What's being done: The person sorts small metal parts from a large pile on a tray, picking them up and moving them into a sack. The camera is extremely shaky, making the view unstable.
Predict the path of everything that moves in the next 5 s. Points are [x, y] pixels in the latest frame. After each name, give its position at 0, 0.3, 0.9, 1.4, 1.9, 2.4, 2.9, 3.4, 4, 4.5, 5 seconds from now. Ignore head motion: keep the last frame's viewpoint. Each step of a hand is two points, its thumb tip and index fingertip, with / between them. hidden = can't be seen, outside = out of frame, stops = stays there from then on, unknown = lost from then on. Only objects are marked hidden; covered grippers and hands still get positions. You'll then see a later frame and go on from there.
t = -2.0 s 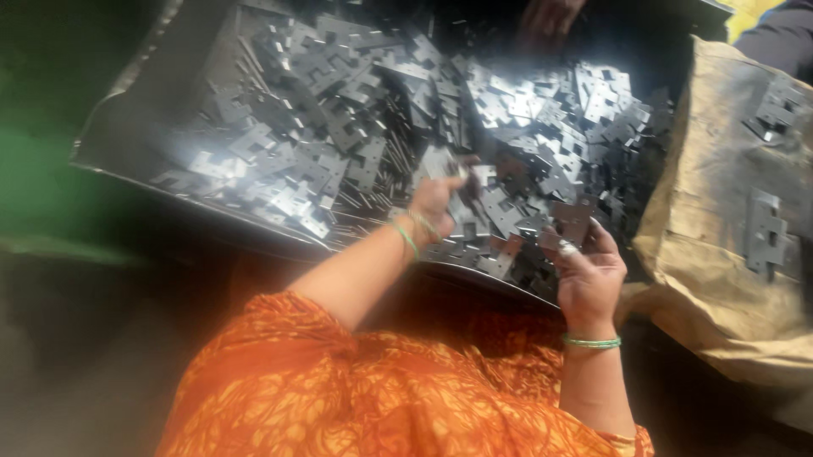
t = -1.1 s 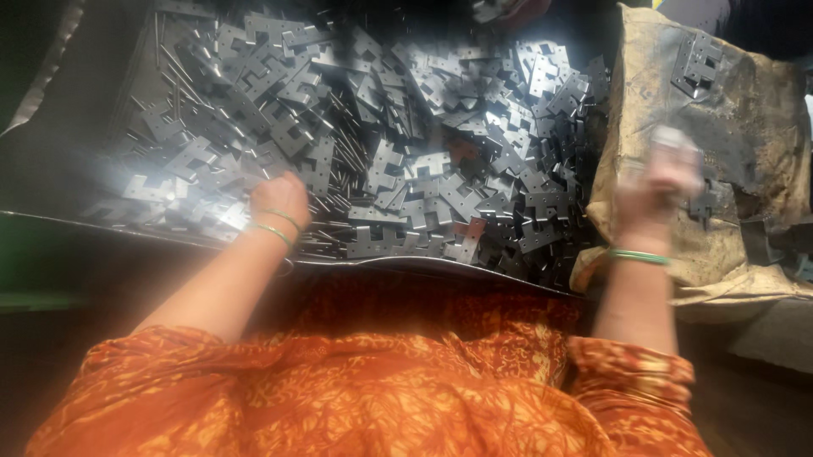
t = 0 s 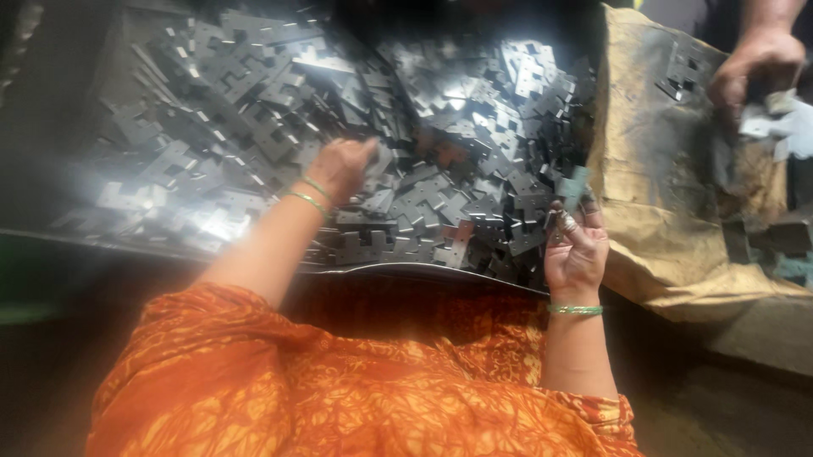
notched steel hinge leaf: [568, 189] [416, 222] [676, 191] [701, 232] [701, 232] [701, 232] hidden hidden hidden hidden hidden
notched steel hinge leaf: [377, 163] [380, 202] [674, 189] [682, 206] [682, 206] hidden hidden hidden hidden hidden hidden
notched steel hinge leaf: hidden hidden hidden [297, 121] [361, 169] [391, 183] [350, 142] [430, 216] [412, 220] [383, 212] [714, 160]
notched steel hinge leaf: hidden hidden hidden hidden [547, 213] [403, 207] [661, 174] [441, 224] [527, 261] [383, 220] [718, 161]
left hand: [373, 161]/[374, 154] [389, 182]/[402, 174] [290, 148]/[283, 136] [303, 103]/[317, 97] [359, 155]/[362, 149] [404, 169]/[422, 181] [369, 152]/[358, 132] [379, 189]/[457, 183] [437, 224]/[445, 204] [393, 192]/[424, 187] [285, 181]/[258, 149]
right hand: [568, 213]/[578, 192] [451, 208]/[452, 178] [679, 205]/[686, 185] [419, 218]/[401, 198] [563, 197]/[554, 194] [420, 220]/[416, 189] [638, 182]/[656, 150] [450, 262]/[439, 235] [530, 231]/[525, 233] [408, 243]/[399, 211] [684, 176]/[708, 148]

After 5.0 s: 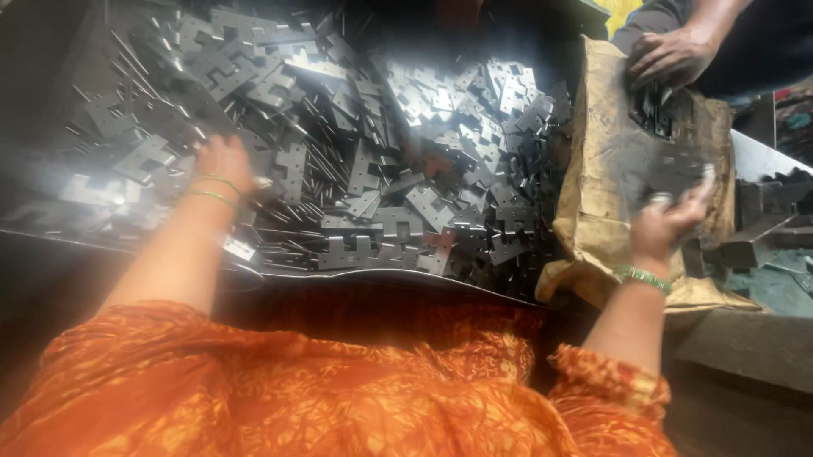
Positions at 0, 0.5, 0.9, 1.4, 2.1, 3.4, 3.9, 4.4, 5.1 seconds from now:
notched steel hinge leaf: [673, 178] [646, 201] [646, 201] hidden hidden hidden hidden hidden hidden
notched steel hinge leaf: [678, 178] [657, 204] [657, 204] [657, 204] hidden hidden hidden hidden hidden
notched steel hinge leaf: hidden hidden [471, 194] [503, 206] [494, 205] [640, 199] [640, 199] hidden hidden
notched steel hinge leaf: hidden hidden hidden [259, 94] [316, 112] [639, 192] hidden hidden hidden
notched steel hinge leaf: hidden hidden hidden hidden hidden [279, 169] [244, 154] [338, 144] [302, 144]
notched steel hinge leaf: hidden hidden hidden hidden hidden hidden [380, 187] [476, 215] [475, 205]
left hand: [266, 176]/[240, 143] [342, 178]/[336, 164] [278, 190]/[284, 180] [272, 123]/[265, 72] [331, 125]/[336, 105] [264, 179]/[264, 152] [265, 146]/[268, 137] [335, 142]/[329, 139] [336, 148]/[346, 142]
right hand: [646, 192]/[667, 168] [444, 194]/[433, 172] [475, 197]/[469, 184] [488, 224]/[497, 198] [479, 222]/[486, 191] [360, 183]/[321, 155] [403, 190]/[393, 180] [482, 217]/[474, 203] [497, 192]/[492, 180]

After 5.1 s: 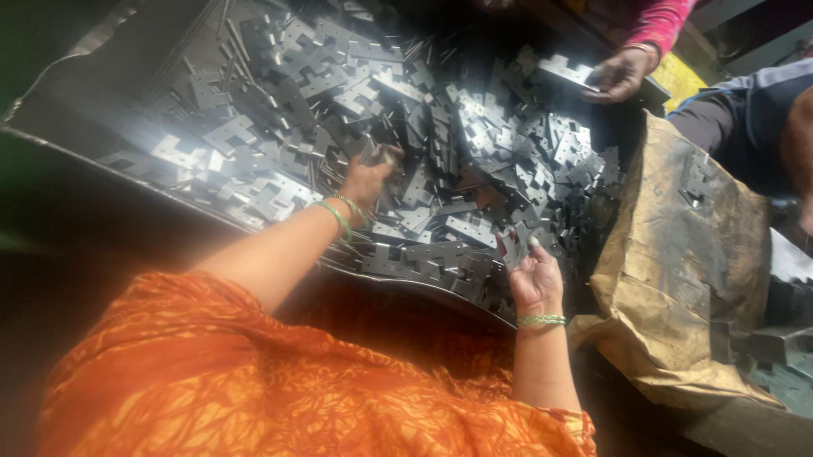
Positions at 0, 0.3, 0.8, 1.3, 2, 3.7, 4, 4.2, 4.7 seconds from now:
notched steel hinge leaf: [375, 155] [426, 213] [722, 271] [680, 262] hidden hidden hidden hidden hidden
notched steel hinge leaf: [514, 245] [434, 218] [727, 271] [688, 263] hidden hidden hidden hidden hidden
notched steel hinge leaf: hidden hidden hidden hidden [451, 180] [667, 233] [673, 267] hidden hidden
notched steel hinge leaf: hidden hidden hidden hidden hidden hidden [262, 153] [185, 143] [312, 143]
left hand: [394, 167]/[403, 164] [434, 187]/[451, 203] [304, 140]/[291, 114] [337, 190]/[340, 170] [363, 191]/[361, 184] [275, 159]/[276, 150] [260, 144]/[266, 137] [225, 156]/[221, 141] [315, 149]/[320, 142]
right hand: [532, 240]/[528, 228] [446, 239]/[456, 190] [708, 264]/[714, 253] [386, 155]/[372, 125] [470, 201]/[459, 178] [650, 248]/[664, 241] [360, 149]/[348, 121] [306, 128]/[297, 93] [404, 181]/[386, 164]

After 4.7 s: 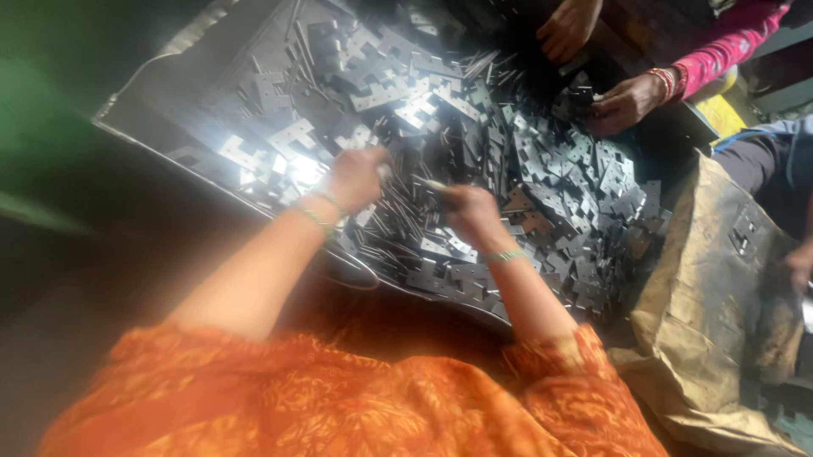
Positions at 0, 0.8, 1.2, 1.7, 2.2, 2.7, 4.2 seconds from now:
notched steel hinge leaf: [381, 171] [412, 188] [475, 238] [764, 330] [766, 354] [766, 354] hidden
notched steel hinge leaf: [438, 197] [558, 266] [481, 266] [770, 331] [779, 367] [779, 367] hidden
notched steel hinge leaf: hidden hidden hidden hidden hidden [467, 256] [531, 274]
left hand: [375, 171]/[380, 164] [415, 199]/[420, 194] [469, 223]/[479, 228] [418, 167]/[432, 126] [405, 202]/[420, 183] [422, 249]/[412, 227] [424, 213]/[423, 204]
right hand: [457, 211]/[441, 191] [551, 283]/[559, 259] [468, 278]/[485, 246] [738, 340]/[776, 327] [692, 299]/[720, 284] [476, 269]/[459, 245] [539, 296]/[541, 282]

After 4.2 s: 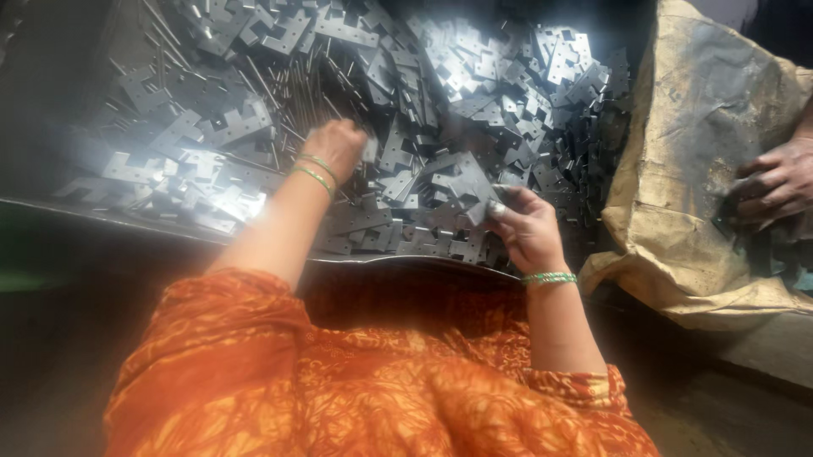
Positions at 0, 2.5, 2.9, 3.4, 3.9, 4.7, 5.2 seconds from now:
notched steel hinge leaf: [467, 187] [726, 214] [726, 156] [769, 162] hidden hidden hidden
notched steel hinge leaf: hidden hidden hidden hidden hidden [545, 221] [437, 198]
left hand: [355, 154]/[350, 144] [322, 220]/[329, 180] [323, 220]/[336, 177] [342, 201]/[337, 183] [98, 109]/[124, 91] [349, 144]/[356, 138] [401, 213]/[414, 195]
right hand: [492, 205]/[491, 189] [672, 222]/[686, 199] [707, 161]/[702, 166] [522, 202]/[519, 171] [458, 186]/[449, 165] [554, 215]/[550, 205] [450, 229]/[434, 225]

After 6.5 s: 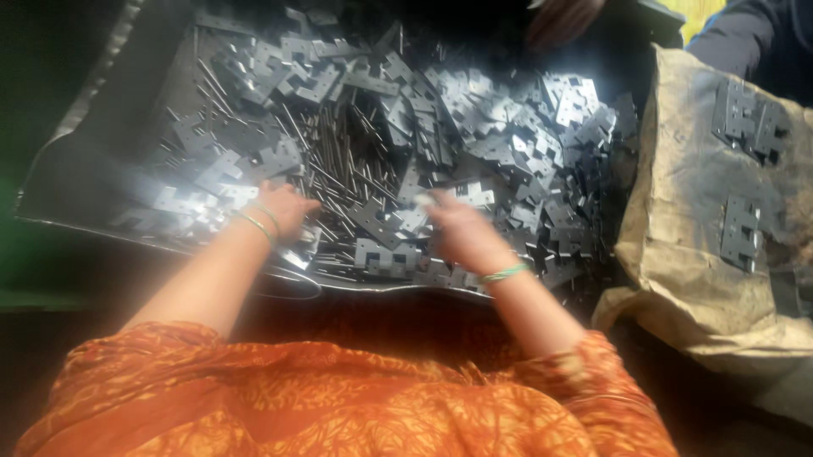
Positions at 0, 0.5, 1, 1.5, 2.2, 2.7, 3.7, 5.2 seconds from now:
notched steel hinge leaf: hidden [269, 145] [345, 210] [400, 232] [736, 218] [713, 229] hidden hidden
notched steel hinge leaf: hidden [426, 229] [531, 240] [414, 229] [740, 218] [724, 231] hidden hidden
notched steel hinge leaf: hidden hidden hidden hidden hidden [294, 179] [395, 252] [729, 223]
left hand: [301, 237]/[310, 214] [296, 141]/[310, 135] [342, 204]/[352, 194] [402, 197]/[424, 203] [365, 248]/[352, 219] [275, 140]/[285, 140] [395, 227]/[413, 218] [377, 215]/[390, 206]
right hand: [433, 228]/[428, 203] [445, 239]/[436, 225] [527, 256]/[542, 219] [440, 235]/[434, 206] [711, 229]/[714, 219] [466, 256]/[454, 250] [461, 262]/[452, 256] [579, 244]/[584, 224]

